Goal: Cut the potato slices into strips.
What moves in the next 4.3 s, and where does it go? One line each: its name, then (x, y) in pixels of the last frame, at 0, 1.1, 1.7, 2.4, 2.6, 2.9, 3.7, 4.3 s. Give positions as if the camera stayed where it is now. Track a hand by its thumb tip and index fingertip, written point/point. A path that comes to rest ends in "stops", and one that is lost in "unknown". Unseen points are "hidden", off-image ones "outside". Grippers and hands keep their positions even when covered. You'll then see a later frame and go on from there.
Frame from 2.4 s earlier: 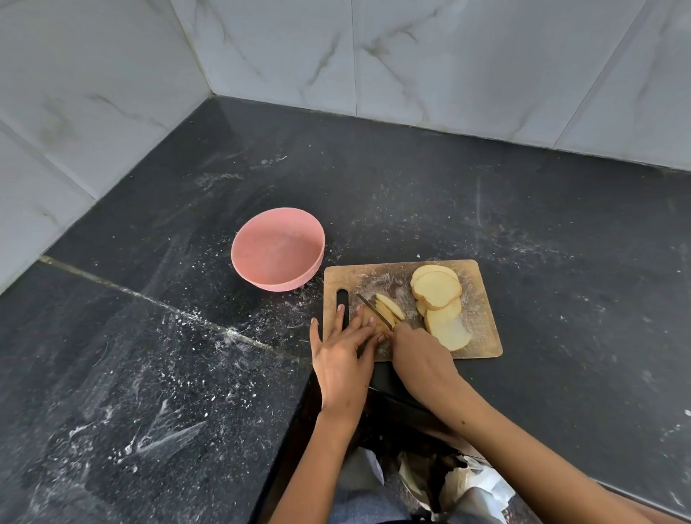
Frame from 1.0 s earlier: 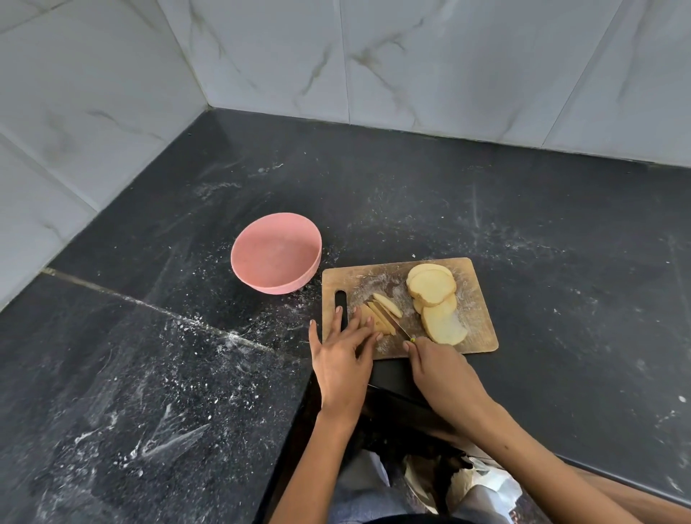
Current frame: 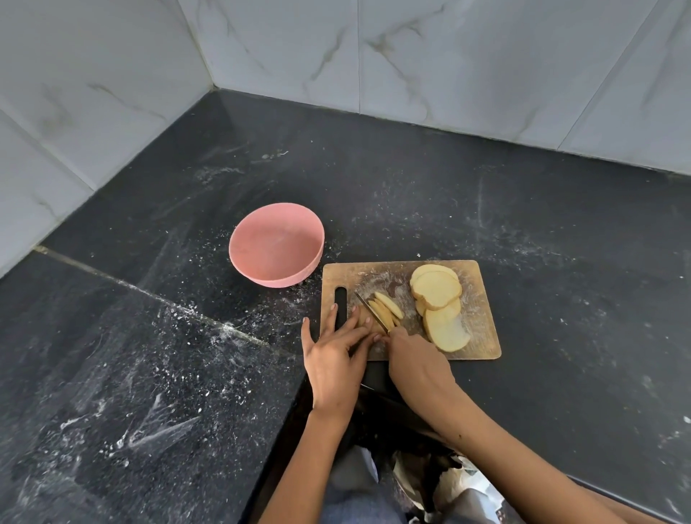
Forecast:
small knife with yellow handle: (377, 318) (395, 336) (380, 323) (405, 347) (388, 330) (381, 326) (391, 343) (414, 357)
right hand: (398, 340)/(398, 336) (399, 348)/(410, 366) (399, 342)/(399, 340) (408, 357)/(420, 381) (392, 339)/(401, 358) (386, 334)/(394, 345) (397, 355)/(406, 363) (418, 366)/(430, 396)

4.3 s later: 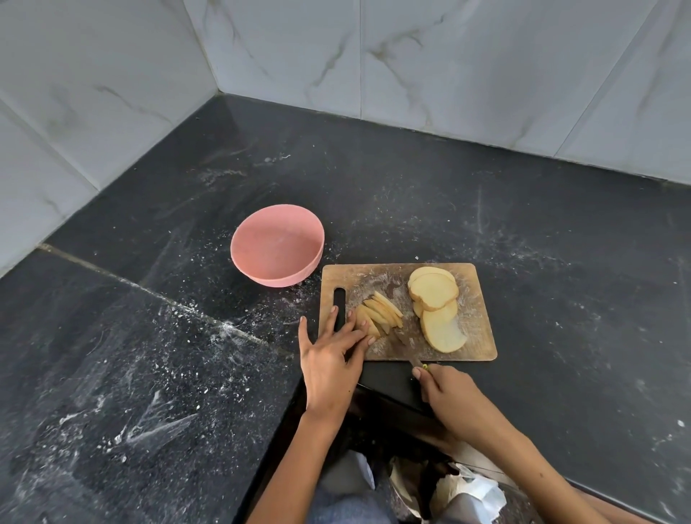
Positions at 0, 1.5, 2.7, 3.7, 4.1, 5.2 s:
small knife with yellow handle: (410, 355) (389, 329) (374, 319) (388, 335) (375, 322) (413, 362)
left hand: (372, 339)/(369, 332) (375, 333)/(364, 315) stops
right hand: (414, 364)/(426, 394) (397, 335)/(405, 342) (397, 336)/(394, 332) (390, 342)/(400, 362) (391, 336)/(392, 338) (417, 373)/(431, 400)

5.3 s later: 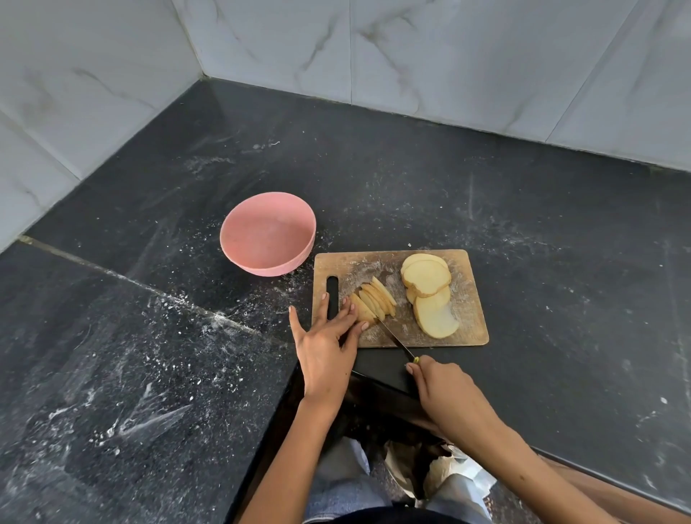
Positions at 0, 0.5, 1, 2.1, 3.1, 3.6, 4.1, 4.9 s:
small knife with yellow handle: (404, 347) (383, 319) (381, 317) (363, 308) (380, 322) (409, 351) (383, 323) (381, 317)
right hand: (406, 358)/(422, 383) (387, 328)/(394, 345) (386, 326)/(397, 353) (382, 324)/(382, 323) (389, 335)/(394, 340) (414, 363)/(430, 389) (387, 333)/(396, 354) (388, 328)/(399, 346)

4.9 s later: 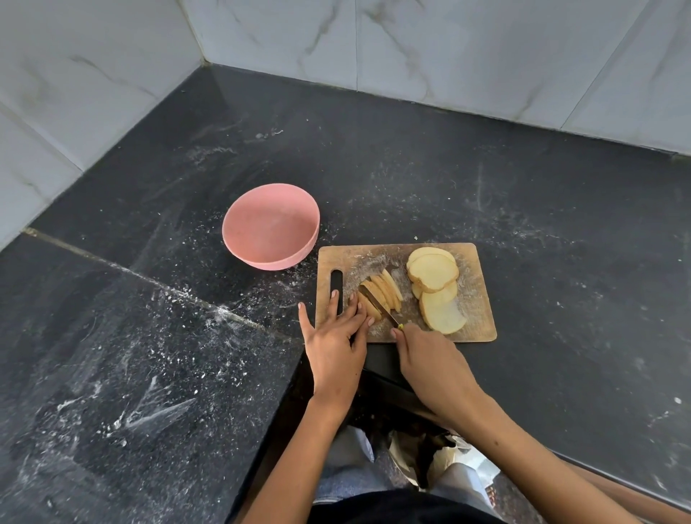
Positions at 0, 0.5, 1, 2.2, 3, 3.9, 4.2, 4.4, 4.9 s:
small knife with yellow handle: (385, 313) (377, 311) (373, 304) (378, 308) (376, 308) (408, 342) (397, 323) (386, 316) (390, 311)
left hand: (371, 317)/(370, 312) (371, 317)/(368, 312) (368, 314)/(365, 308) (370, 319)/(359, 298) (372, 311)/(361, 301) (371, 312)/(359, 301) (371, 311)/(359, 300) (370, 311)/(359, 302) (365, 315)/(362, 308)
right hand: (392, 324)/(404, 342) (382, 318)/(392, 327) (382, 312)/(389, 317) (384, 316)/(394, 333) (393, 319)/(395, 320) (416, 353)/(427, 365) (398, 335)/(407, 354) (391, 326)/(401, 342) (393, 324)/(408, 350)

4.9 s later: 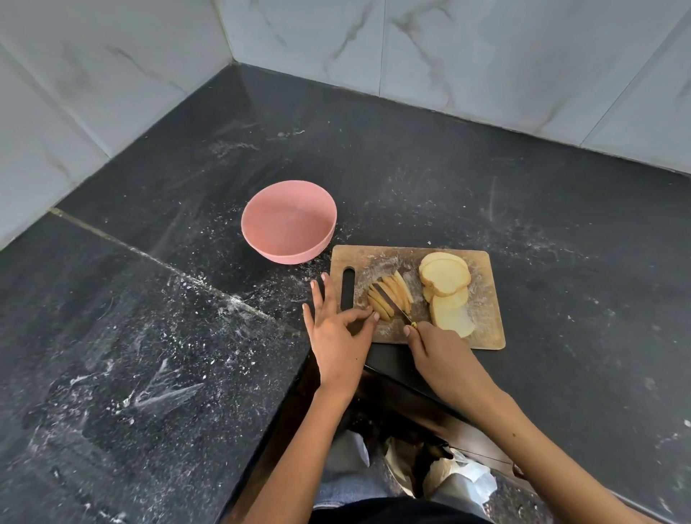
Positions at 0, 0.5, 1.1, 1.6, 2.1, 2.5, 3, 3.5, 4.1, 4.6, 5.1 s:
small knife with yellow handle: (401, 311) (389, 311) (390, 312) (387, 313) (385, 306) (383, 308) (398, 326) (404, 330) (458, 316) (442, 310) (378, 240)
bunch of potato slices / strips: (389, 296) (388, 295) (389, 296) (389, 295) (388, 295) (388, 294) (389, 294) (389, 295) (390, 300) (388, 303) (376, 304)
left hand: (375, 314)/(372, 307) (374, 315)/(374, 310) (376, 313)/(375, 310) (376, 314)/(375, 311) (376, 310)/(372, 309) (375, 311)/(371, 308) (375, 312)/(376, 311) (375, 310)/(375, 312) (375, 312)/(411, 286) (392, 313)/(394, 283) (356, 294)/(368, 278)
right hand: (403, 324)/(416, 351) (395, 321)/(407, 343) (395, 319)/(404, 334) (403, 325)/(405, 328) (392, 317)/(402, 325) (392, 316)/(400, 322) (413, 338)/(416, 336) (409, 339)/(418, 353) (461, 333)/(469, 362) (437, 321)/(449, 348) (390, 267)/(392, 261)

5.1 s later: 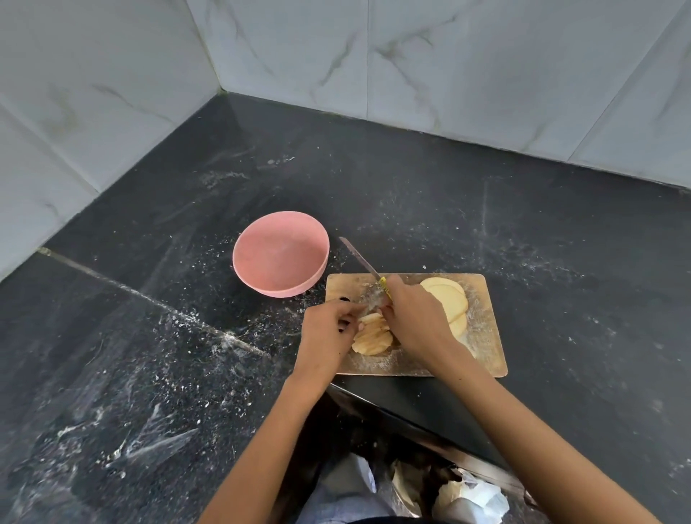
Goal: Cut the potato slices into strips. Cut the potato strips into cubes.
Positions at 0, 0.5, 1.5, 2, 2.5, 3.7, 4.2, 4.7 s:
small knife with yellow handle: (371, 270) (377, 261) (382, 274) (409, 317) (402, 331) (416, 336) (411, 353) (413, 343)
left hand: (352, 325)/(364, 308) (354, 315)/(366, 302) (376, 353)/(373, 309) (386, 347)/(380, 317) stops
right hand: (386, 297)/(388, 291) (378, 306)/(385, 296) (398, 303)/(392, 305) (414, 333)/(423, 353) (405, 340)/(412, 356) (418, 347)/(427, 371) (415, 366)/(425, 380) (418, 353)/(427, 374)

